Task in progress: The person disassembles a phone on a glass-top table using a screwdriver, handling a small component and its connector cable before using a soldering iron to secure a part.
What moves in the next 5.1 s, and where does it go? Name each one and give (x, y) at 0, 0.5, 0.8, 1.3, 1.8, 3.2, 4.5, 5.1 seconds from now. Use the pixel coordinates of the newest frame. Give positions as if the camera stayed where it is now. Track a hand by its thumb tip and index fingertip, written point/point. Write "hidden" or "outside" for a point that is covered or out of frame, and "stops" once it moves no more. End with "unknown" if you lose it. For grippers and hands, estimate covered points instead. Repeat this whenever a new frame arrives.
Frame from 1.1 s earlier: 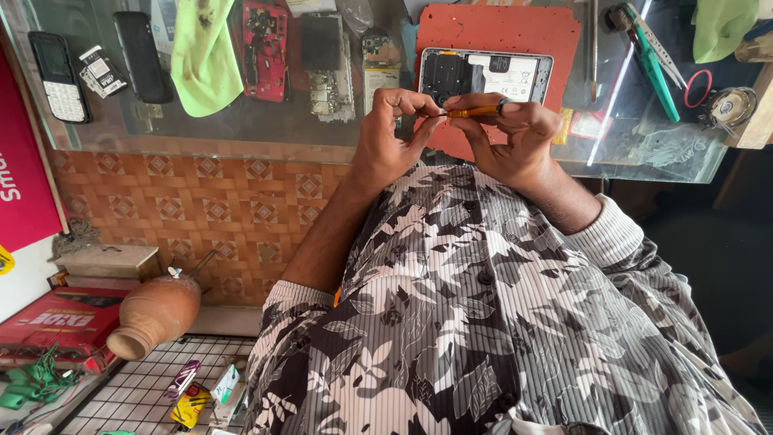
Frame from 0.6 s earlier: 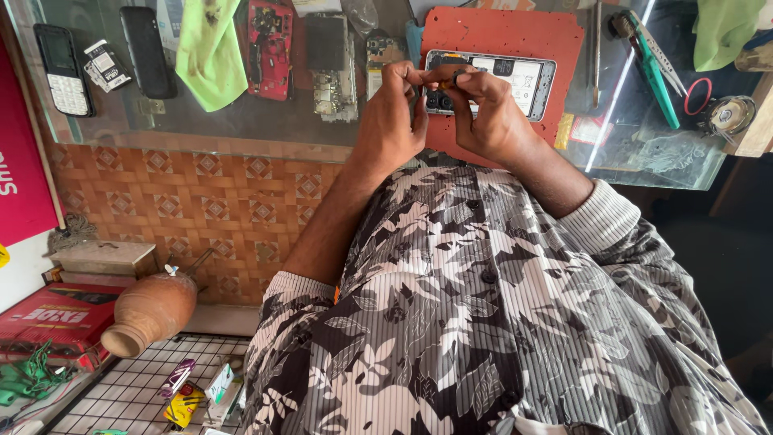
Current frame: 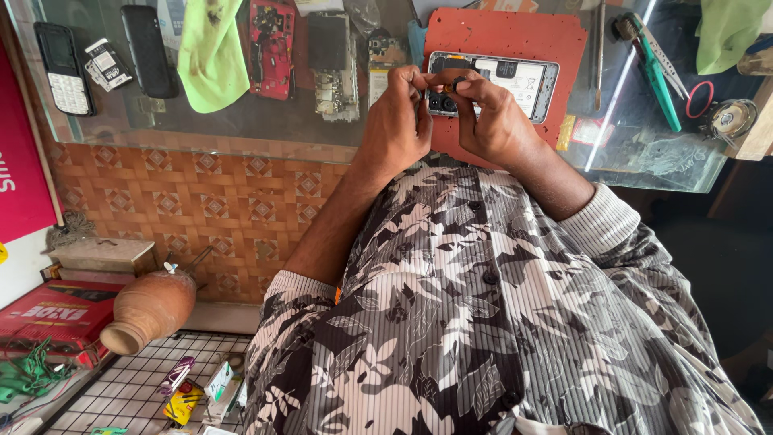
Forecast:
orange screwdriver: (452, 86) (454, 104) (457, 90) (454, 101) (442, 94) (647, 48) (664, 48) (664, 48)
blue rotary tool with metal tip: (415, 41) (415, 41) (415, 41) (415, 41) (415, 41) (415, 41) (370, 111) (389, 180)
left hand: (426, 101)/(418, 80) (448, 115)/(422, 58) (455, 121)/(422, 51) (445, 114)/(425, 50) (448, 107)/(425, 50) (204, 77)/(188, 58) (361, 115)/(366, 101) (366, 195)/(380, 186)
right hand: (459, 90)/(463, 85) (444, 103)/(446, 97) (447, 94)/(466, 77) (446, 103)/(456, 92) (447, 103)/(448, 100) (640, 89)/(643, 75) (608, 124)/(607, 123) (471, 199)/(483, 128)

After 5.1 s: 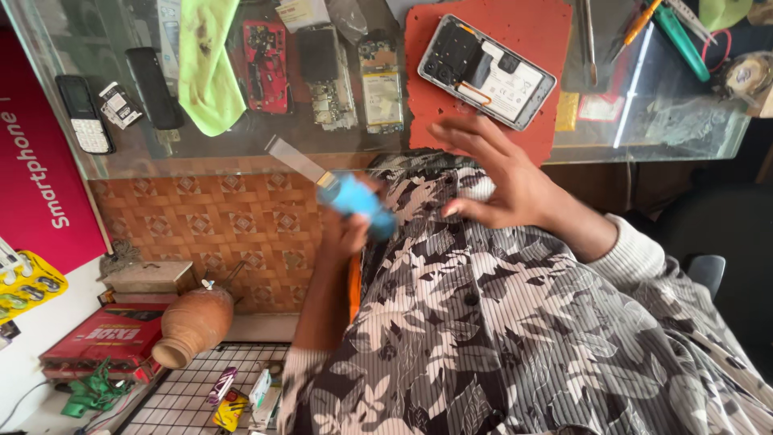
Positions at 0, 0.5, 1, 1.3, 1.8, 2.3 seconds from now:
opened smartphone: (487, 73) (468, 81) (459, 72) stops
blue rotary tool with metal tip: (354, 202) (602, 130) (561, 156) stops
left hand: (359, 208)/(373, 196) (531, 153)/(515, 69) (504, 130)/(522, 101) (502, 127)/(524, 100) (506, 128)/(526, 101) (508, 127)/(529, 98)
right hand: (448, 205)/(450, 135) (579, 132)/(596, 103) (551, 174)/(572, 127) (550, 180)/(573, 132) stops

